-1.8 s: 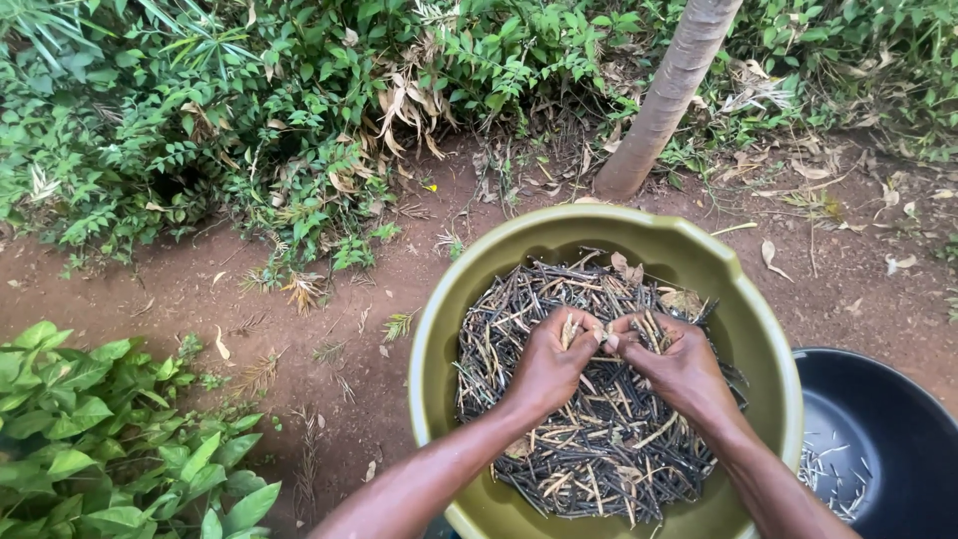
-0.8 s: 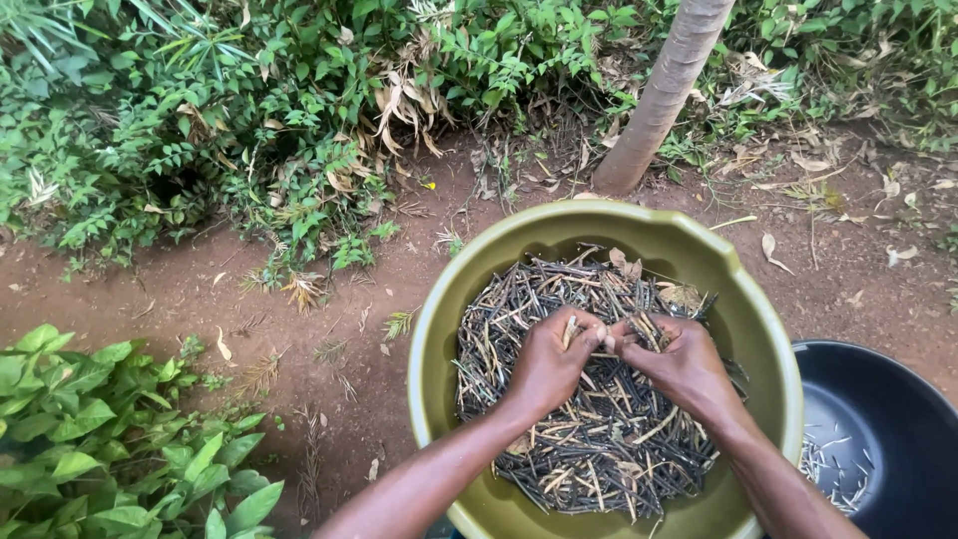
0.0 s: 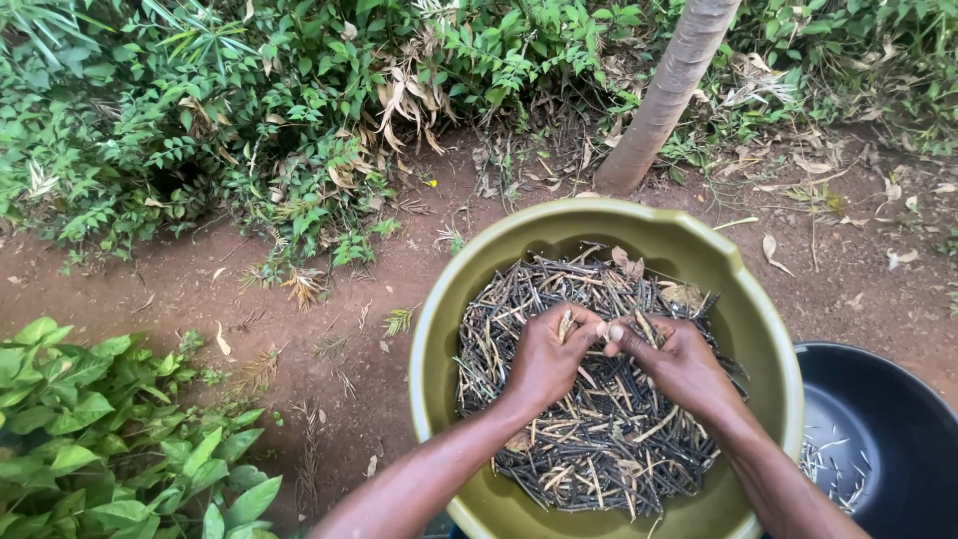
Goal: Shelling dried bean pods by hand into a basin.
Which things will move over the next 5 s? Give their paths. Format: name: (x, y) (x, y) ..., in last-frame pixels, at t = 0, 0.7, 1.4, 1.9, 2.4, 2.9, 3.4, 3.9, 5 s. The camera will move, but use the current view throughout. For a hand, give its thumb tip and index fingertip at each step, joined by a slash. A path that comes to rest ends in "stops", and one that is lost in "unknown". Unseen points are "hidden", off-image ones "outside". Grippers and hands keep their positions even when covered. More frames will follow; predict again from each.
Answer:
bunch of dried bean pods: (647, 329) (650, 333) (657, 336) (652, 351) (644, 367) (650, 335) (648, 337) (650, 337) (656, 334)
bunch of empty pale pod husks: (564, 325) (569, 323) (556, 308) (555, 308) (570, 327) (533, 307) (545, 312) (553, 320) (553, 319)
dried bean pod: hidden hidden hidden hidden (624, 350) (595, 323) (598, 332) (600, 335) (613, 339)
left hand: (603, 333)/(603, 332) (604, 331)/(608, 326) (572, 308)/(583, 303) (578, 291)/(577, 322) (625, 340)/(615, 335) (581, 297)/(577, 303) (599, 311)/(589, 316) (602, 321)/(597, 320) (600, 322)/(597, 321)
right hand: (620, 348)/(615, 349) (626, 342)/(624, 352) (630, 322)/(614, 328) (650, 306)/(615, 344) (633, 318)/(614, 366) (624, 324)/(612, 351) (613, 352)/(608, 347) (609, 356)/(611, 353) (617, 336)/(616, 341)

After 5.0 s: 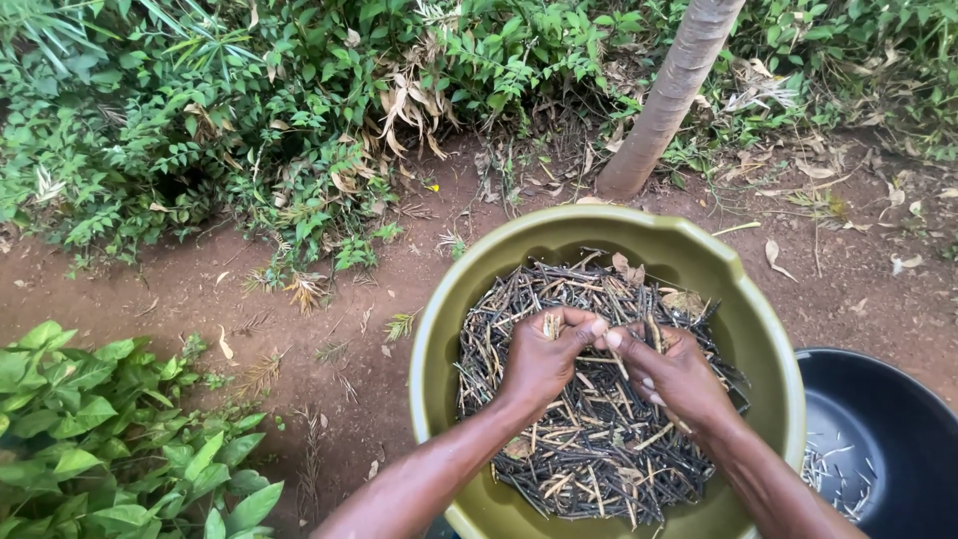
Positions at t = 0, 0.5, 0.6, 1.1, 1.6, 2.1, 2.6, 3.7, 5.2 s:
dried bean pod: (611, 344) (603, 334) (604, 335) (605, 332) (600, 325) (602, 331) (601, 340) (622, 348) (605, 345)
left hand: (597, 327)/(594, 327) (601, 329)/(597, 328) (601, 326)/(598, 323) (598, 336)/(600, 336) (583, 331)/(597, 332) (599, 331)/(603, 339) (599, 323)/(596, 327) (612, 353)/(608, 349) (603, 338)/(598, 328)
right hand: (616, 341)/(615, 346) (617, 353)/(616, 358) (622, 343)/(619, 353) (614, 345)/(612, 361) (616, 340)/(615, 358) (611, 342)/(611, 358) (612, 347)/(604, 362) (628, 330)/(634, 360) (611, 366)/(613, 362)

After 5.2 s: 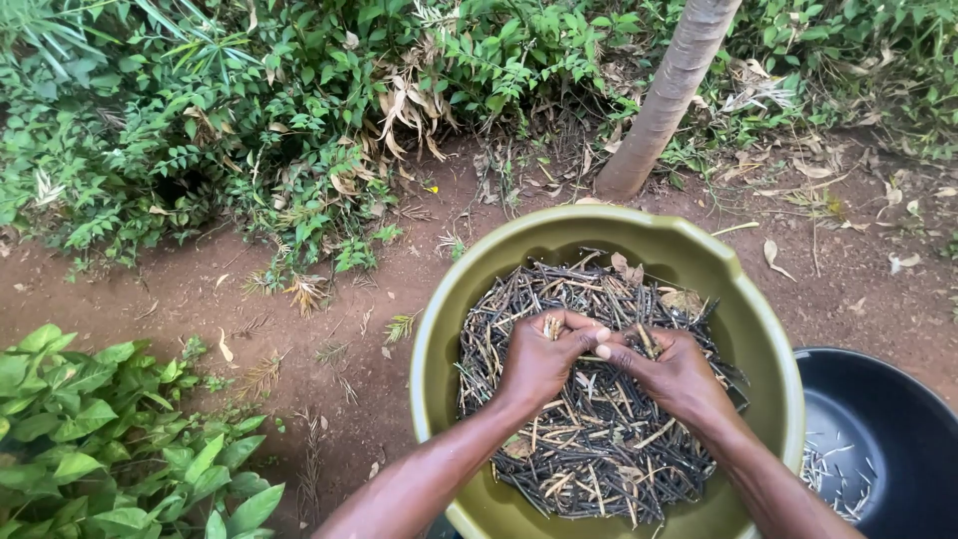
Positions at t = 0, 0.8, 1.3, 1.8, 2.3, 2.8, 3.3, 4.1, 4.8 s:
dried bean pod: (603, 343) (605, 340) (606, 336) (605, 331) (605, 324) (601, 332) (603, 335) (562, 306) hidden
left hand: (602, 336)/(596, 326) (601, 334)/(600, 327) (605, 332)/(598, 327) (602, 332)/(597, 328) (606, 336)/(598, 327) (597, 324)/(595, 321) (605, 335)/(599, 329) (568, 301)/(577, 316) (580, 307)/(583, 317)
right hand: (609, 363)/(611, 359) (610, 348)/(614, 342) (613, 349)/(619, 345) (620, 338)/(615, 340) (618, 345)/(611, 344) (620, 360)/(613, 353) (618, 355)/(616, 343) (629, 321)/(611, 327) (683, 290)/(614, 325)

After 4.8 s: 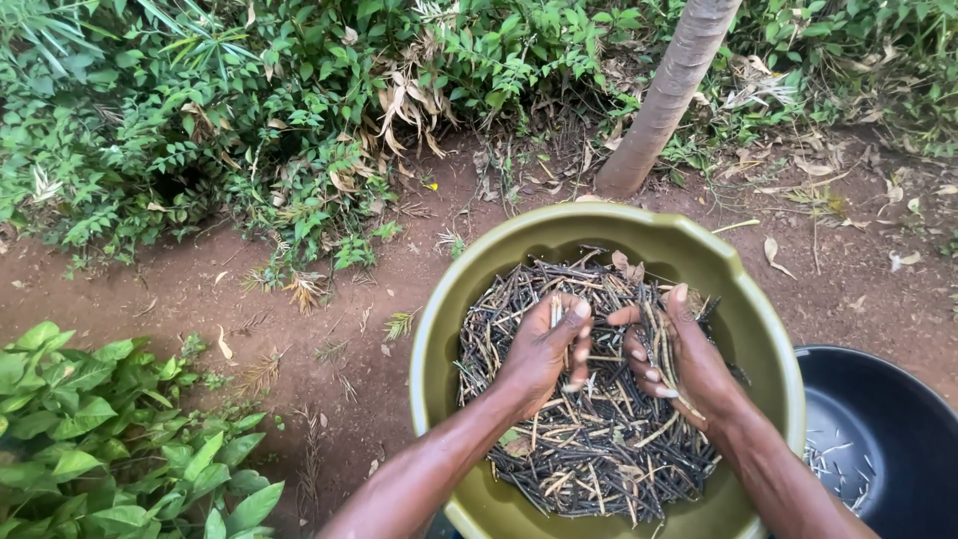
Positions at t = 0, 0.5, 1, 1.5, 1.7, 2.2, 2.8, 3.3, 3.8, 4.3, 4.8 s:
bunch of dried bean pods: (659, 347) (640, 375) (664, 341) (644, 341) (644, 341) (645, 338) (648, 336) (635, 336) (637, 337) (634, 341) (630, 347)
bunch of empty pale pod husks: (557, 311) (574, 335) (540, 316) (548, 324) (548, 326) (550, 327) (554, 328) (563, 332) (557, 326) stops
dried bean pod: hidden (631, 363) (615, 348) (600, 339) (599, 340) (603, 342) (609, 349) (599, 337) (604, 321) (595, 337) (591, 345)
left hand: (581, 306)/(584, 316) (626, 348)/(617, 332) (595, 315)/(592, 309) (600, 320)/(595, 315) (597, 324)/(593, 321) (601, 327)/(595, 323) (599, 331)/(595, 327) (593, 340)/(595, 341) (597, 330)/(597, 327) (593, 325)/(591, 322) (592, 323)/(591, 324)
right hand: (685, 289)/(614, 323) (650, 306)/(595, 339) (636, 308)/(623, 329) (612, 354)/(612, 347) (617, 368)/(618, 362) (621, 364)/(624, 358) (616, 343)/(613, 343) (611, 340)/(609, 351) (607, 360)/(606, 359) (607, 353)/(603, 350) (606, 359)/(598, 341)

